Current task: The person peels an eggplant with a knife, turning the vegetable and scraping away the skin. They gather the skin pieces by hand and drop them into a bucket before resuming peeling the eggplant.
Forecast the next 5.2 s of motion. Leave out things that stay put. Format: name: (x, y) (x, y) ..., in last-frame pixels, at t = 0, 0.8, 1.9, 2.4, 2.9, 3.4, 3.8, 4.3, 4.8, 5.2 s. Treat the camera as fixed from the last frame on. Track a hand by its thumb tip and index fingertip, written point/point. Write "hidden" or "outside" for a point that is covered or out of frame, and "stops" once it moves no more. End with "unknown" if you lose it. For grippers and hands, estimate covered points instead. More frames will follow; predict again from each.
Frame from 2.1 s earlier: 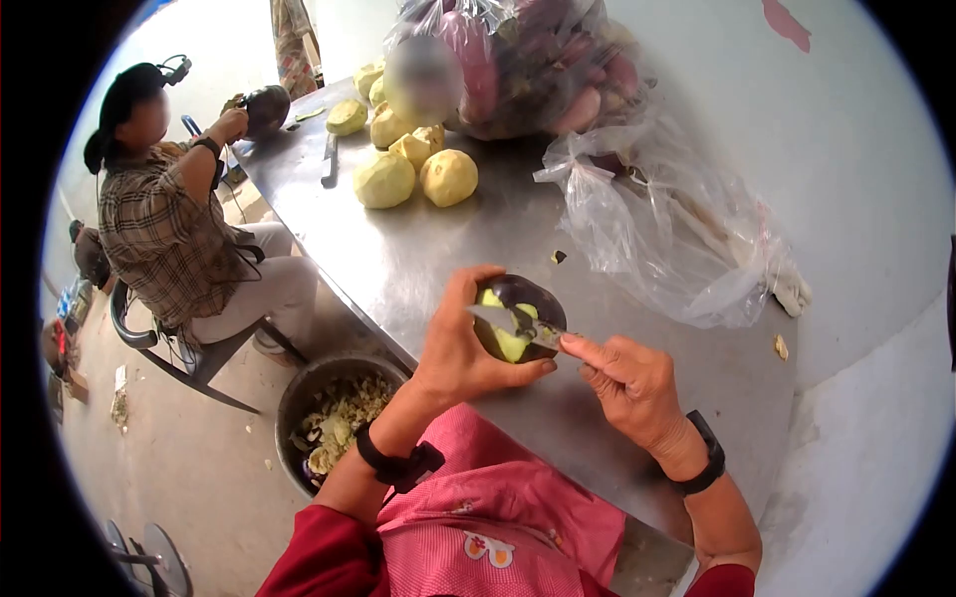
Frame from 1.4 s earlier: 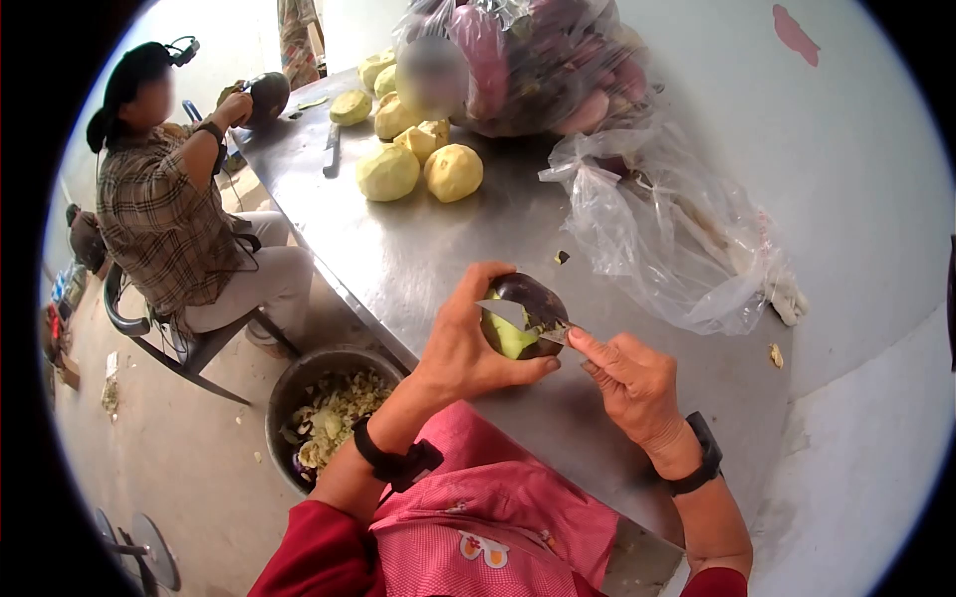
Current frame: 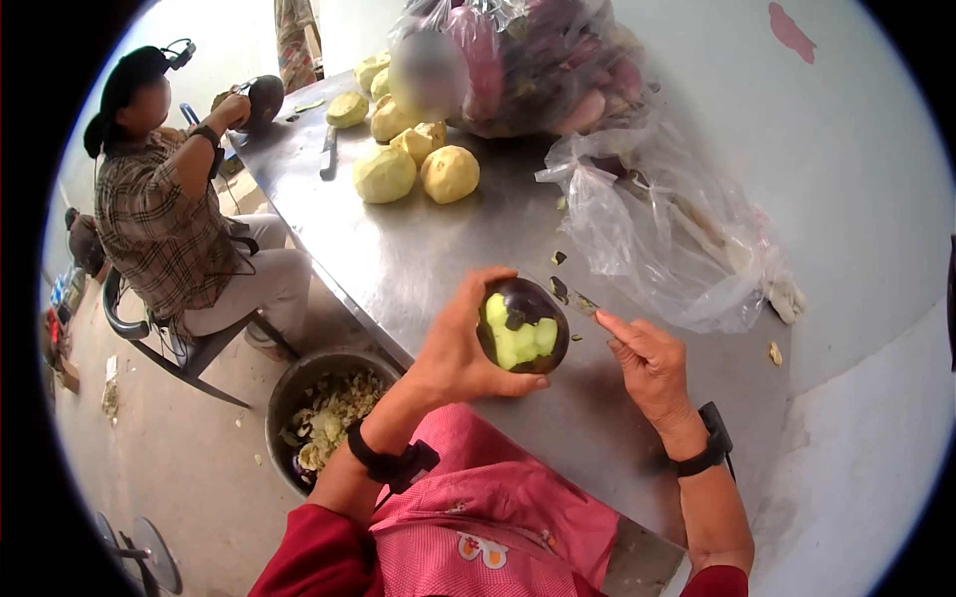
pointed steel paring knife: (583, 304) (534, 345) (538, 338) (527, 352) (584, 305) (534, 341) (570, 307) (525, 358) (540, 333) (530, 343)
left hand: (539, 379)/(511, 270) (542, 381)/(519, 273) (549, 390)/(527, 281) (547, 389)/(526, 282) (541, 390)/(526, 285) (544, 386)/(524, 284) (535, 387)/(518, 281) (541, 370)/(500, 262) stops
right hand: (605, 337)/(598, 307) (580, 369)/(559, 344) (594, 363)/(566, 338) (584, 378)/(557, 351) (612, 339)/(601, 308) (588, 368)/(562, 343) (597, 343)/(585, 314) (574, 379)/(554, 355) (581, 371)/(567, 337) (574, 376)/(558, 345)

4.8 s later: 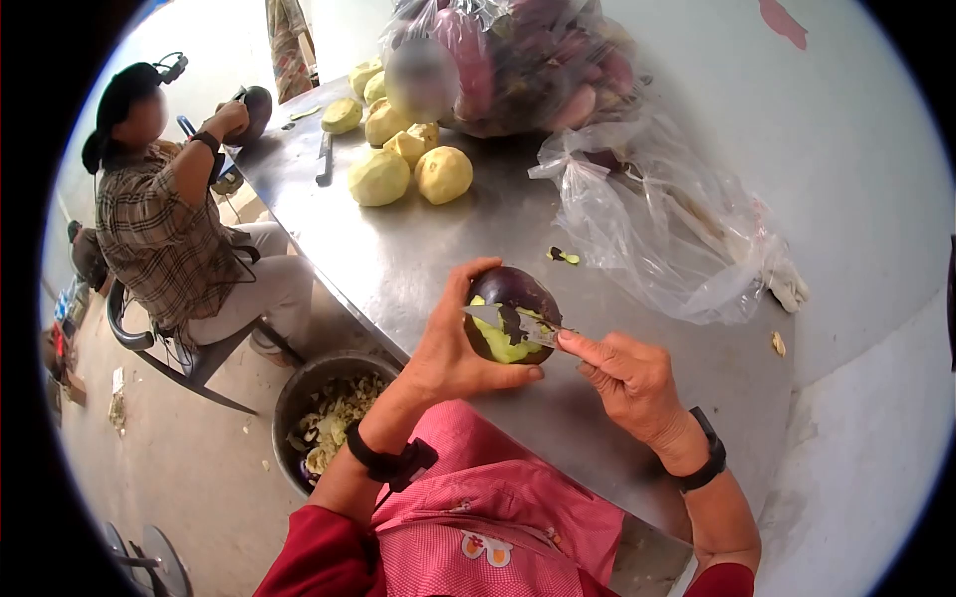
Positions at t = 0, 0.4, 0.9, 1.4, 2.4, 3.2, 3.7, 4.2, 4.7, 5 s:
partly peeled round purple eggplant: (512, 315) (517, 316) (505, 318) (507, 318) (506, 317) (505, 322) (497, 327) (507, 324) (516, 327) (517, 325)
pointed steel paring knife: (533, 328) (523, 338) (536, 319) (530, 326) (517, 340) (523, 340) (519, 328) (519, 345) (507, 362) (505, 362)
left hand: (535, 371)/(495, 258) (542, 371)/(497, 264) (525, 359)/(484, 264) (531, 369)/(497, 266) (531, 365)/(498, 267) (526, 370)/(501, 271) (521, 377)/(489, 274) (527, 373)/(502, 271) (531, 396)/(513, 276) (532, 390)/(513, 276)
right hand: (576, 365)/(559, 331) (569, 370)/(550, 339) (577, 353)/(562, 320) (571, 360)/(556, 326) (563, 370)/(544, 337) (568, 365)/(553, 334) (563, 368)/(547, 332) (566, 370)/(548, 340) (560, 383)/(536, 359) (563, 383)/(534, 362)

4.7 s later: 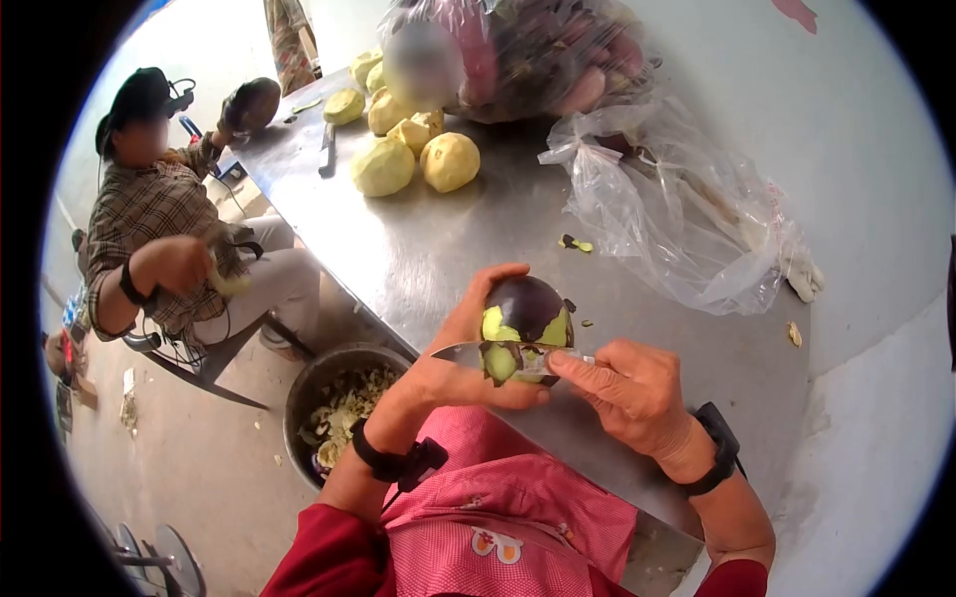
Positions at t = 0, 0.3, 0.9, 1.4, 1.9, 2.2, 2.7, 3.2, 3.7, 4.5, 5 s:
pointed steel paring knife: (518, 358) (516, 359) (534, 338) (532, 346) (557, 300) (522, 357) (532, 343) (538, 333) (528, 339) (540, 330) (543, 327)
left hand: (543, 394)/(524, 267) (545, 387)/(524, 266) (547, 384)/(523, 271) (547, 392)/(526, 268) (543, 393)/(525, 266) (546, 382)/(519, 256) (545, 378)/(522, 264) (547, 378)/(516, 261) (550, 387)/(523, 263) (550, 386)/(522, 261) (559, 366)/(521, 251)
right hand: (575, 379)/(549, 356) (578, 379)/(547, 359) (589, 364)/(563, 338) (579, 372)/(559, 344) (598, 346)/(586, 310) (582, 376)/(554, 353) (595, 362)/(564, 341) (591, 361)/(566, 336) (578, 367)/(561, 323) (588, 357)/(575, 308) (589, 361)/(570, 311)

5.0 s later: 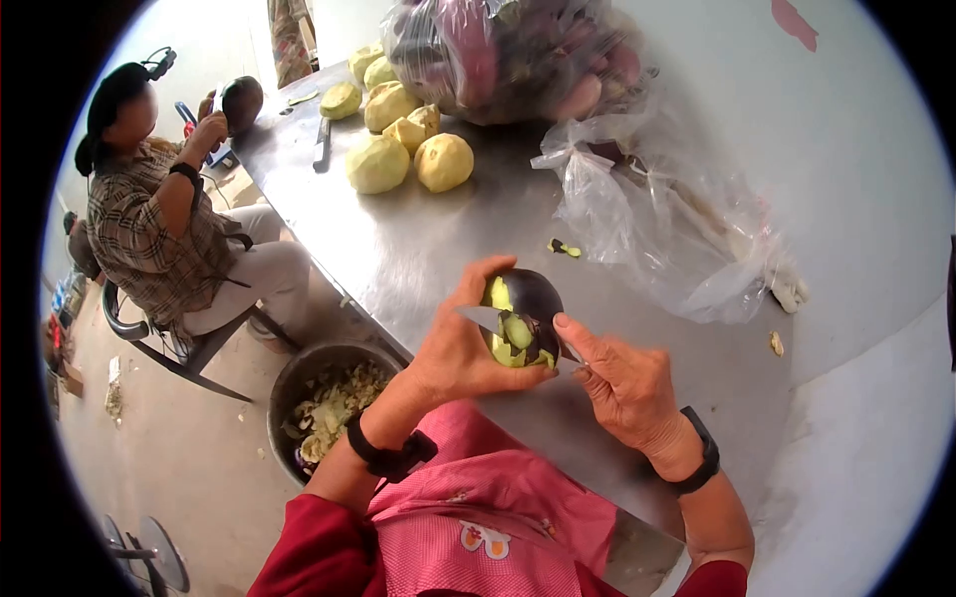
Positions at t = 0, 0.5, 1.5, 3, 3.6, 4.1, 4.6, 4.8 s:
pointed steel paring knife: (530, 330) (534, 333) (534, 342) (543, 325) stops
left hand: (545, 368)/(512, 255) (543, 366)/(522, 260) (542, 369)/(526, 259) (537, 372)/(526, 263) (536, 383)/(526, 267) (536, 380)/(528, 267) (551, 387)/(540, 313) (546, 382)/(533, 279)
right hand: (574, 364)/(558, 316) (578, 360)/(556, 318) (576, 359)/(552, 329) (575, 353)/(564, 303) (578, 347)/(571, 297) stops

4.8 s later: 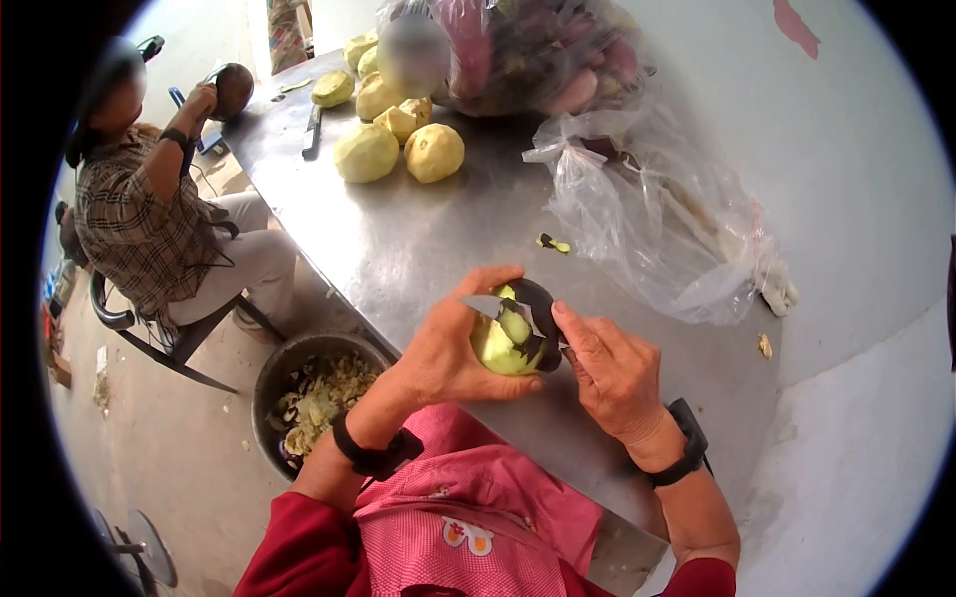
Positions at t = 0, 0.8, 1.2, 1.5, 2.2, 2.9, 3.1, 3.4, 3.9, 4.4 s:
partly peeled round purple eggplant: (515, 325) (508, 324) (502, 312) (491, 304) (501, 302) (501, 305) stops
pointed steel paring knife: (530, 322) (563, 288) (573, 282) (578, 288) (501, 345) (498, 348) (518, 326) (499, 346) (503, 339) (511, 328)
left hand: (532, 380)/(521, 275) (526, 376)/(511, 266) (527, 359)/(499, 249) (519, 349)/(488, 243) (522, 363)/(495, 245) (518, 358)/(490, 250) (526, 360)/(495, 255) (522, 357)/(493, 256) (523, 355)/(499, 253) (528, 360)/(497, 264)
right hand: (565, 341)/(556, 297) (581, 321)/(578, 280) (600, 318)/(595, 284) (593, 322)/(586, 287) (560, 366)/(530, 338) (557, 370)/(525, 340) (567, 357)/(541, 323) (556, 368)/(524, 340) (561, 360)/(532, 331) (564, 354)/(539, 325)

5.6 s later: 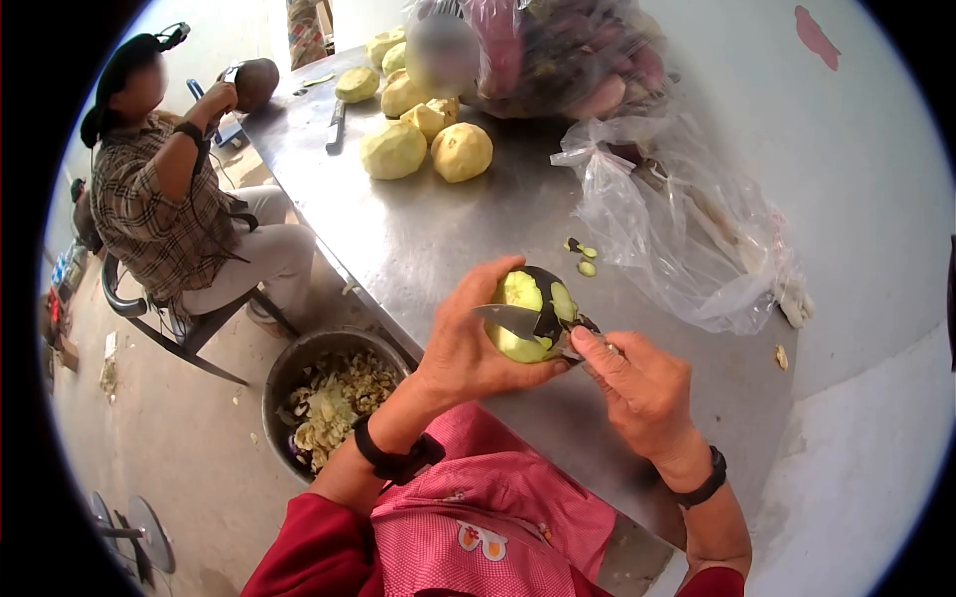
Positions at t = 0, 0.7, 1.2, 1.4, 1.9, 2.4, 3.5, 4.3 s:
pointed steel paring knife: (544, 328) (547, 322) (560, 313) (552, 321) (568, 310) (564, 311) (572, 308) (609, 301)
left hand: (553, 358)/(522, 253) (555, 361)/(529, 255) (549, 369)/(530, 264) (548, 370)/(535, 264) (554, 368)/(541, 265) (557, 373)/(537, 263) (549, 377)/(534, 264) (553, 368)/(515, 242)
right hand: (594, 364)/(570, 329) (594, 354)/(577, 320) (598, 345)/(587, 311) (595, 351)/(582, 319) (601, 342)/(593, 307) (599, 346)/(590, 311) (602, 344)/(598, 309) (619, 333)/(615, 301)

